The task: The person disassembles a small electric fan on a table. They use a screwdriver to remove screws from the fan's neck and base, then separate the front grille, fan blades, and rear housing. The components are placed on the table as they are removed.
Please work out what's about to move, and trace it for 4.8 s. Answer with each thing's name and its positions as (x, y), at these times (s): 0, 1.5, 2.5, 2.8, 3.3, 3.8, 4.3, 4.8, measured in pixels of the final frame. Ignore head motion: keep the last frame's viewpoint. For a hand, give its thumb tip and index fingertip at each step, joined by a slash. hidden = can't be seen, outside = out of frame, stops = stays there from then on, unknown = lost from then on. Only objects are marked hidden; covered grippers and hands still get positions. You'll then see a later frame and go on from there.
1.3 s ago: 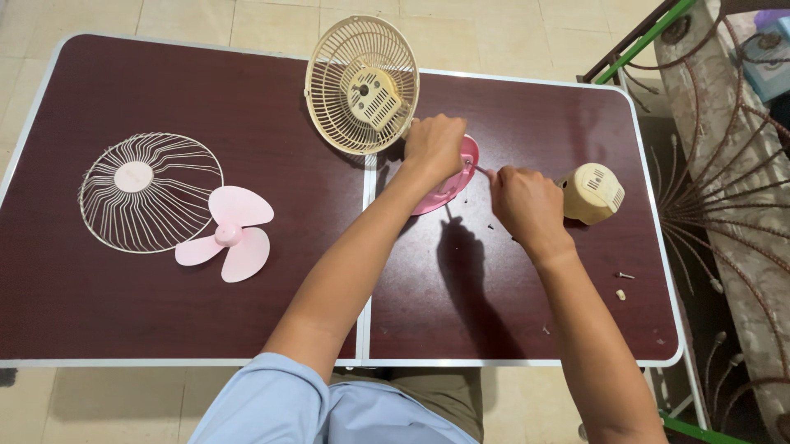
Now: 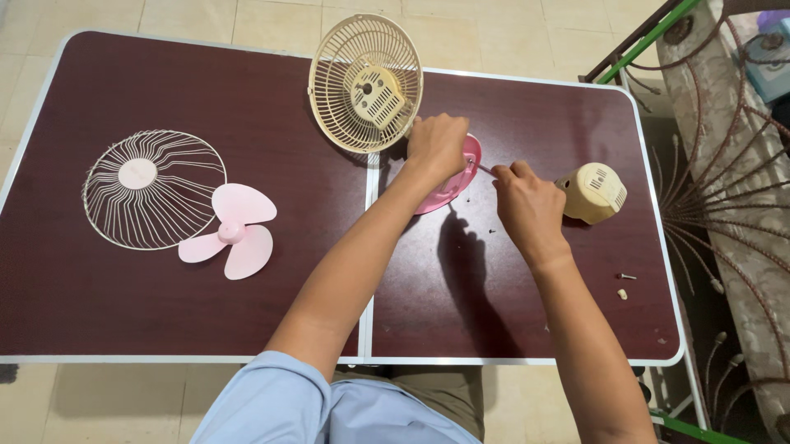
screwdriver: (492, 174) hidden (477, 192) (488, 210) (508, 222) (483, 219) (465, 230) (446, 211)
left hand: (459, 160)/(456, 143) (468, 162)/(454, 143) (457, 159)/(454, 144) (458, 162)/(456, 144) (452, 159)/(452, 143) (451, 160)/(450, 139) (419, 176)/(430, 142) (412, 185)/(421, 132)
right hand: (495, 182)/(498, 174) (492, 198)/(470, 160) (462, 186)/(474, 173) (483, 209)/(489, 201) (494, 228)/(512, 207) (488, 238)/(484, 212) (463, 238)/(466, 223) (445, 217)/(448, 204)

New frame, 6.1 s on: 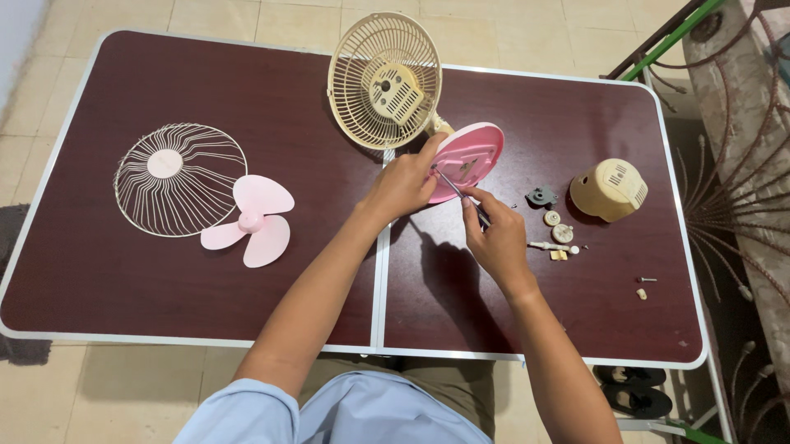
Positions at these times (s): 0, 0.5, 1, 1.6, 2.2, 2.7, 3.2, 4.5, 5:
left hand: (433, 176)/(441, 130) (434, 175)/(441, 131) (432, 173)/(438, 136) (431, 175)/(421, 164) (430, 170)/(421, 162) (431, 172)/(423, 162) stops
right hand: (465, 201)/(465, 189) (460, 198)/(446, 210) (453, 200)/(467, 203) (453, 203)/(471, 212) (458, 202)/(469, 219) (457, 203)/(473, 205) (460, 203)/(476, 209) stops

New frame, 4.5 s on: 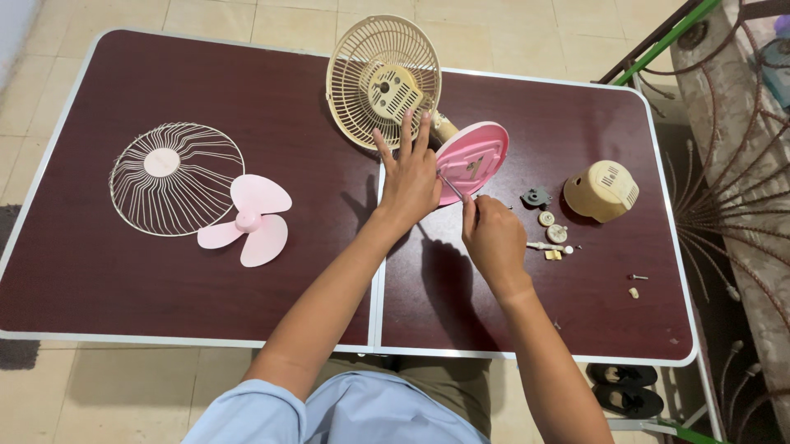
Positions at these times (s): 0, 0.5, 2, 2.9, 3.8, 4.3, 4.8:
screwdriver: (464, 200) (464, 201) (462, 200) (490, 231) (531, 259) stops
right hand: (464, 198)/(477, 214) (461, 203)/(475, 215) (460, 199)/(473, 214) (483, 233)/(496, 231) (469, 207)/(473, 203) (440, 179)/(444, 173) (435, 182)/(439, 176)

